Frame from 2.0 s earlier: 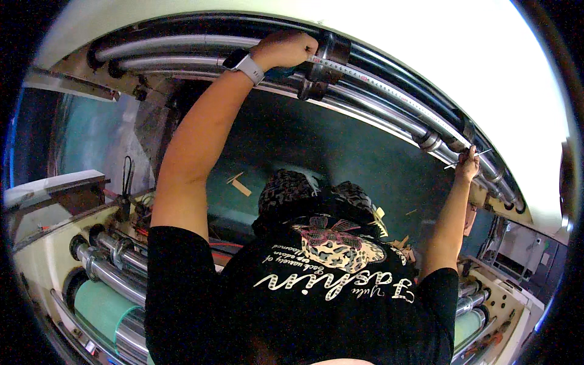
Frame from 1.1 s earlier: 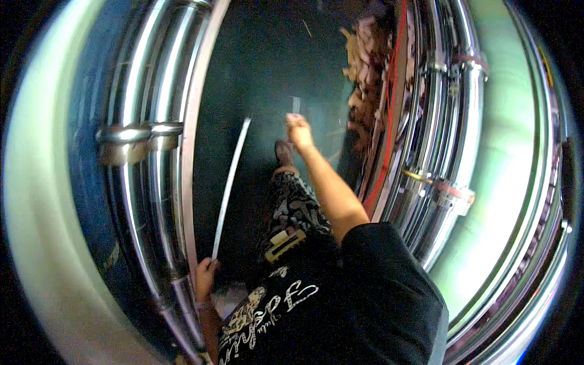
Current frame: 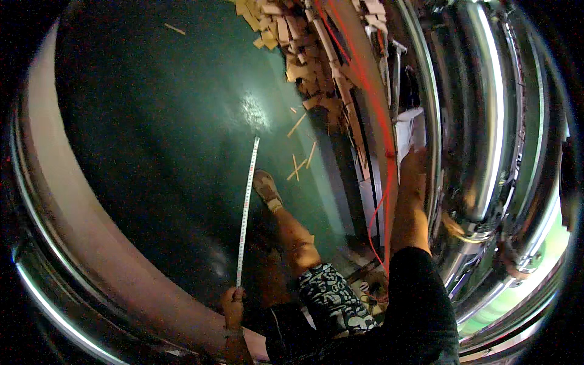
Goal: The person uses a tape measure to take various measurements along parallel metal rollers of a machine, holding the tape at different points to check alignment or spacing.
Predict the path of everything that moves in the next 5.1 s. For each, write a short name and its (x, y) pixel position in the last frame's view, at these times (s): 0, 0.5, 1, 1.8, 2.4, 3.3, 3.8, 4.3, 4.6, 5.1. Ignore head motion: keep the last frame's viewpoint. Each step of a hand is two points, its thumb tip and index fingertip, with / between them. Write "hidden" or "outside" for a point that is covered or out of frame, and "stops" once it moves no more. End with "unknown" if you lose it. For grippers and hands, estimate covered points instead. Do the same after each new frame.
green tape measure with extended white blade: (245, 217) (114, 130) (424, 363) (447, 286) (457, 299) (474, 274) (508, 123) (503, 126) (496, 199) (449, 295)
left hand: (240, 289)/(241, 291) (207, 329)/(219, 331) outside (482, 249)/(481, 233) (481, 252)/(481, 237) (529, 217)/(524, 189) unknown
right hand: (402, 152)/(409, 151) (296, 289)/(295, 280) outside (434, 296)/(429, 294) (423, 306)/(419, 299) (449, 296)/(448, 293) (482, 199)/(478, 193) (478, 221)/(474, 213) (459, 252)/(458, 249) (425, 316)/(422, 314)

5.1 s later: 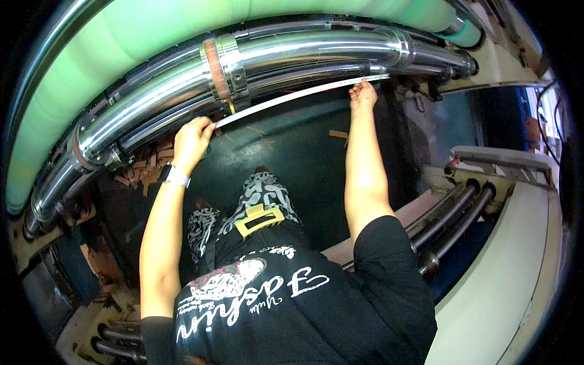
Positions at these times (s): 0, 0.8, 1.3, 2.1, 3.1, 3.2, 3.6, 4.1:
green tape measure with extended white blade: (292, 96) (290, 90) (195, 145) (164, 131) (157, 143) (145, 167) (94, 192) (90, 181)
left hand: (213, 126)/(210, 127) (220, 112)/(215, 114) (157, 171)/(156, 171) (120, 158)/(118, 162) (116, 171)/(116, 171) (107, 191)/(107, 189) (70, 218)/(70, 217) (63, 206)/(64, 207)
right hand: (364, 78)/(359, 82) (362, 77)/(358, 78) (234, 125)/(230, 128) (218, 105)/(215, 108) (218, 109)/(215, 112) (196, 134)/(193, 136) (135, 153)/(135, 158) (147, 144)/(146, 150)

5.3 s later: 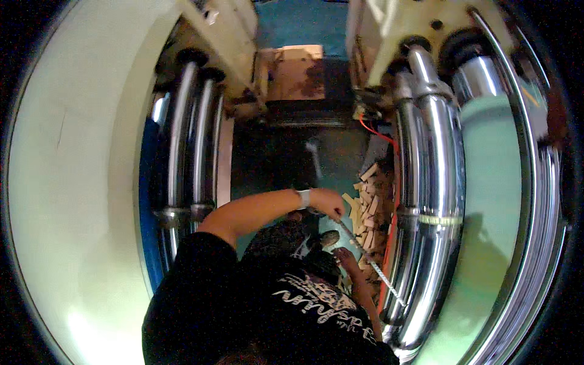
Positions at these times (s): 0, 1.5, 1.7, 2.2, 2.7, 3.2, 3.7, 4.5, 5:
green tape measure with extended white blade: (365, 255) (177, 175) (178, 175) (176, 178) (176, 176) (176, 176) (257, 137) (296, 98) (404, 183)
left hand: (338, 224)/(336, 219) (177, 240)/(174, 239) (176, 240)/(175, 238) (177, 241)/(177, 238) (178, 241)/(177, 236) (178, 238)/(177, 236) (236, 206)/(239, 207) (308, 160)/(312, 163) (406, 158)/(406, 161)
right hand: (335, 250)/(332, 251) (182, 108)/(188, 108) (184, 109)/(189, 109) (182, 107)/(187, 113) (190, 103)/(192, 113) (207, 98)/(208, 110) (273, 138)/(268, 154) (309, 172)/(305, 164) (391, 280)/(397, 276)

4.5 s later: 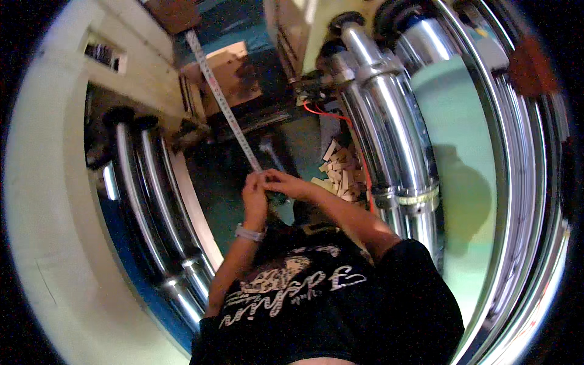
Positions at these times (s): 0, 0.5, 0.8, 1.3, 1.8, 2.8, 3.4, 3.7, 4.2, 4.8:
green tape measure with extended white blade: (230, 117) (365, 160) (370, 162) (370, 160) (329, 135) (204, 27) outside outside (149, 15) (119, 40)
left hand: (262, 175)/(267, 176) (359, 136)/(361, 138) (361, 128)/(359, 128) (361, 128)/(360, 128) (341, 161)/(342, 165) (217, 37)/(221, 37) outside outside (152, 14)/(153, 12) (129, 30)/(129, 29)
right hand: (268, 188)/(261, 178) (383, 251)/(387, 245) (395, 245)/(394, 246) (393, 244)/(391, 247) (361, 228)/(366, 218) (283, 91)/(280, 97) (248, 10)/(246, 17) outside outside (139, 5)/(143, 2)

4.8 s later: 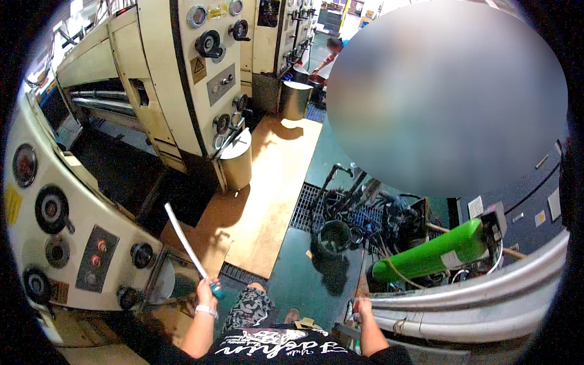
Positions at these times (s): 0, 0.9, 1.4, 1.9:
green tape measure with extended white blade: (193, 255) (146, 172) (116, 150) (92, 139)
left hand: (206, 277)/(211, 278) (161, 179)/(163, 177) (125, 152)/(127, 151) (99, 142)/(101, 141)
right hand: (358, 295)/(355, 304) (213, 164)/(215, 169) (145, 151)/(147, 154) (114, 152)/(115, 153)

